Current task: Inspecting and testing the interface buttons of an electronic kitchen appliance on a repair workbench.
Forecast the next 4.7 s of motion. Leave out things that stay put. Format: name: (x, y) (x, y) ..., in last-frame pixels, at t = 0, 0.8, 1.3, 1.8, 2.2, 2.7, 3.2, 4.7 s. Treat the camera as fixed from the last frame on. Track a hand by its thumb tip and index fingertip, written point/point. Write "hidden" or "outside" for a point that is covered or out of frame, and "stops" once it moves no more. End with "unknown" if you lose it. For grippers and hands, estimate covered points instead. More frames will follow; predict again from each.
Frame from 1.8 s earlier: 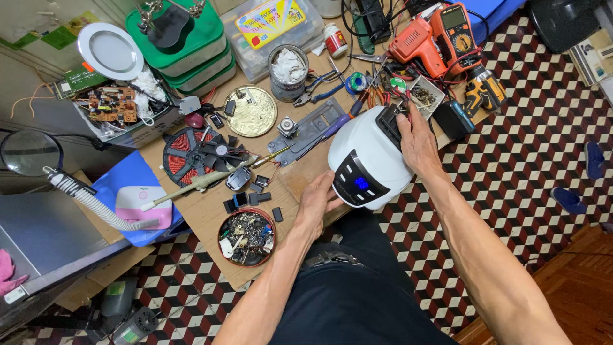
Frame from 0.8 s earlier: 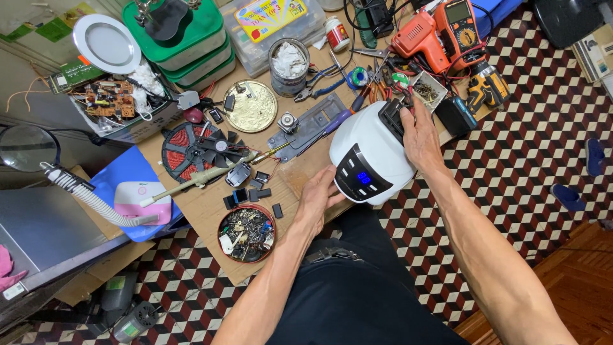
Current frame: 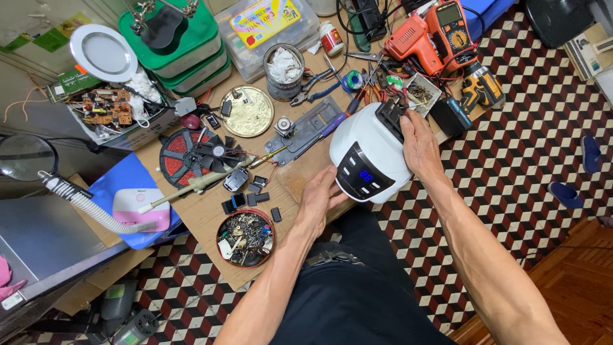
white appliance with black grille and button panel: (374, 151) (374, 152) (374, 152) (374, 153) (374, 155) (373, 155) (372, 155) (352, 166)
left hand: (332, 169)/(341, 167) (344, 173)/(336, 167) (345, 173)/(338, 166) (333, 168)/(343, 169) (329, 169)/(341, 171) (328, 169)/(340, 171) (327, 170)/(340, 171) (380, 169)/(368, 143)
right hand: (407, 118)/(409, 111) (407, 119)/(424, 108) (417, 123)/(433, 110) (411, 107)/(416, 99) (399, 103)/(405, 93) (396, 104)/(402, 96) (403, 105)/(415, 95) (428, 165)/(424, 158)

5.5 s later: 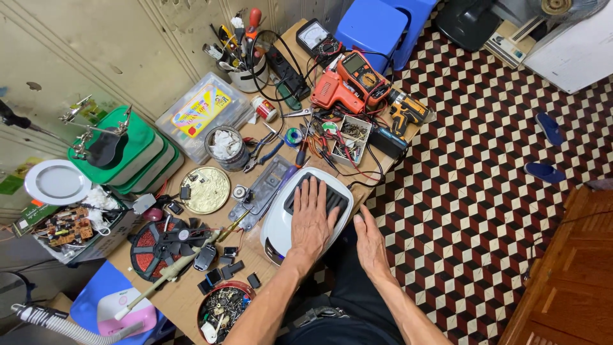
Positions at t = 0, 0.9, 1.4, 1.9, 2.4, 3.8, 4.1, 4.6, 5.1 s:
left hand: (338, 208)/(321, 182) (251, 261)/(253, 257) (258, 264)/(272, 263) (252, 263)/(269, 261) (253, 264)/(269, 262) (254, 254)/(266, 250) stops
right hand: (358, 216)/(363, 205) (290, 217)/(290, 188) (282, 228)/(287, 194) (323, 197)/(325, 180) (280, 219)/(276, 193) (318, 179)/(327, 165) (343, 188)/(342, 182) (337, 202)/(341, 187) (339, 210)/(345, 189)

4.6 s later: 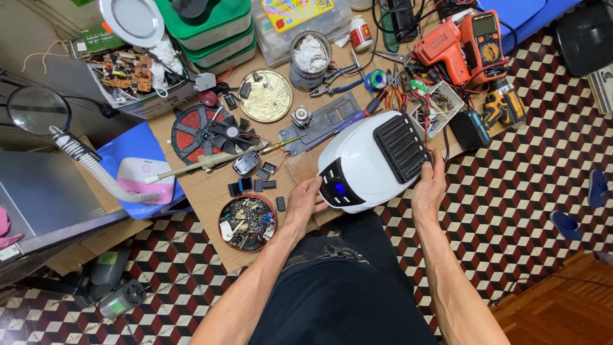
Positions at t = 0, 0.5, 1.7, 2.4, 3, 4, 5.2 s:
right hand: (428, 164)/(435, 149) (426, 172)/(440, 153) (429, 130)/(442, 120) (415, 183)/(412, 177) (416, 184)/(412, 178) (412, 184)/(406, 177) (411, 125)/(427, 108)

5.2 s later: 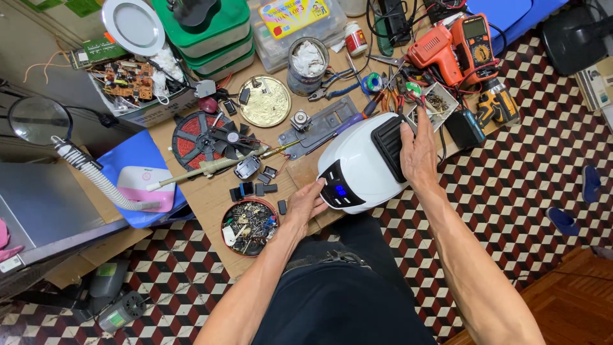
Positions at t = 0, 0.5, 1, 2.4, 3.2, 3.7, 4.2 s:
white appliance with black grille and button panel: (368, 162) (368, 162) (362, 166) (391, 163) (360, 169) (363, 165) (366, 162)
left hand: (321, 181)/(326, 183) (320, 181)/(326, 183) (308, 179)/(315, 181) (417, 155)/(412, 123) (300, 189)/(307, 186) (309, 181)/(317, 179) (316, 180)/(321, 174)
right hand: (406, 125)/(421, 108) (415, 127)/(428, 114) (426, 134)/(430, 120) (443, 176)/(446, 167) (414, 173)/(421, 161) (391, 134)/(408, 112) (411, 127)/(423, 110)

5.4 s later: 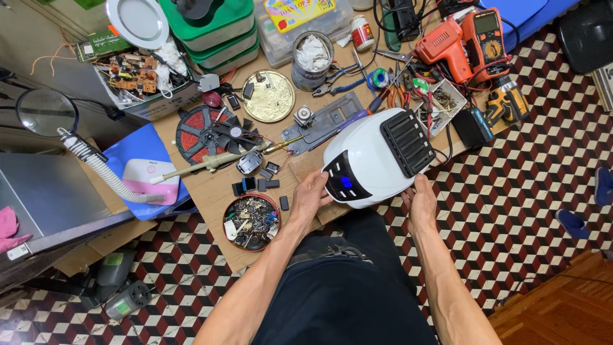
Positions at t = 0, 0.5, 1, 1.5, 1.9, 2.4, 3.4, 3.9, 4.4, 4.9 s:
white appliance with black grille and button panel: (377, 158) (377, 157) (378, 157) (377, 157) (375, 157) (376, 156) (375, 159) (376, 158) (362, 163) (385, 158)
left hand: (325, 173)/(328, 168) (327, 172)/(332, 169) (329, 171)/(334, 172) (328, 172)/(333, 171) (328, 172)/(330, 168) (328, 172)/(330, 168) (324, 175)/(327, 171) (322, 173)/(327, 171) (305, 170)/(310, 172) (407, 156)/(394, 123)
right hand: (420, 176)/(416, 172) (421, 173)/(413, 168) (421, 174)/(414, 168) (420, 118)/(433, 104) (409, 119)/(425, 103) (439, 133)/(447, 126) (433, 175)/(426, 173) (435, 176)/(431, 174) (435, 179)/(430, 178) (442, 205)/(434, 205)

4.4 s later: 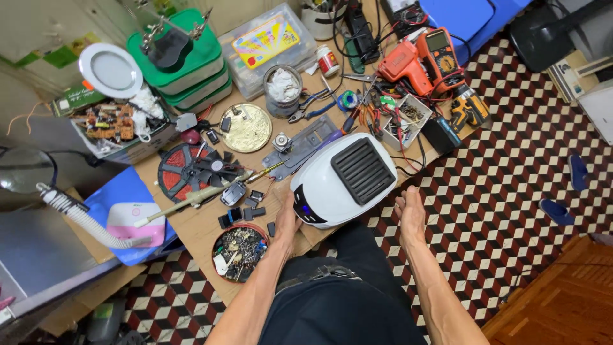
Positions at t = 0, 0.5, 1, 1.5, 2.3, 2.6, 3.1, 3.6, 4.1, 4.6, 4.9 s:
white appliance with black grille and button panel: (344, 180) (368, 173) stops
left hand: (289, 193)/(296, 194) (380, 170)/(365, 141) (405, 166)/(404, 131) (414, 193)/(412, 160) (393, 186)/(386, 154) (313, 161)/(295, 146) (291, 186)/(274, 177) (331, 178)/(321, 164) (386, 164)/(358, 154) (391, 159)/(363, 150) (368, 177)/(341, 174)
right hand: (413, 189)/(411, 187) (425, 213)/(419, 213) (439, 243)/(432, 244) (426, 225)/(420, 224) (416, 196)/(421, 188) (360, 176)/(372, 147) (353, 169)/(363, 141) (391, 142)/(388, 127) (382, 147)/(369, 136) (380, 153)/(364, 136) (380, 152)/(369, 132)

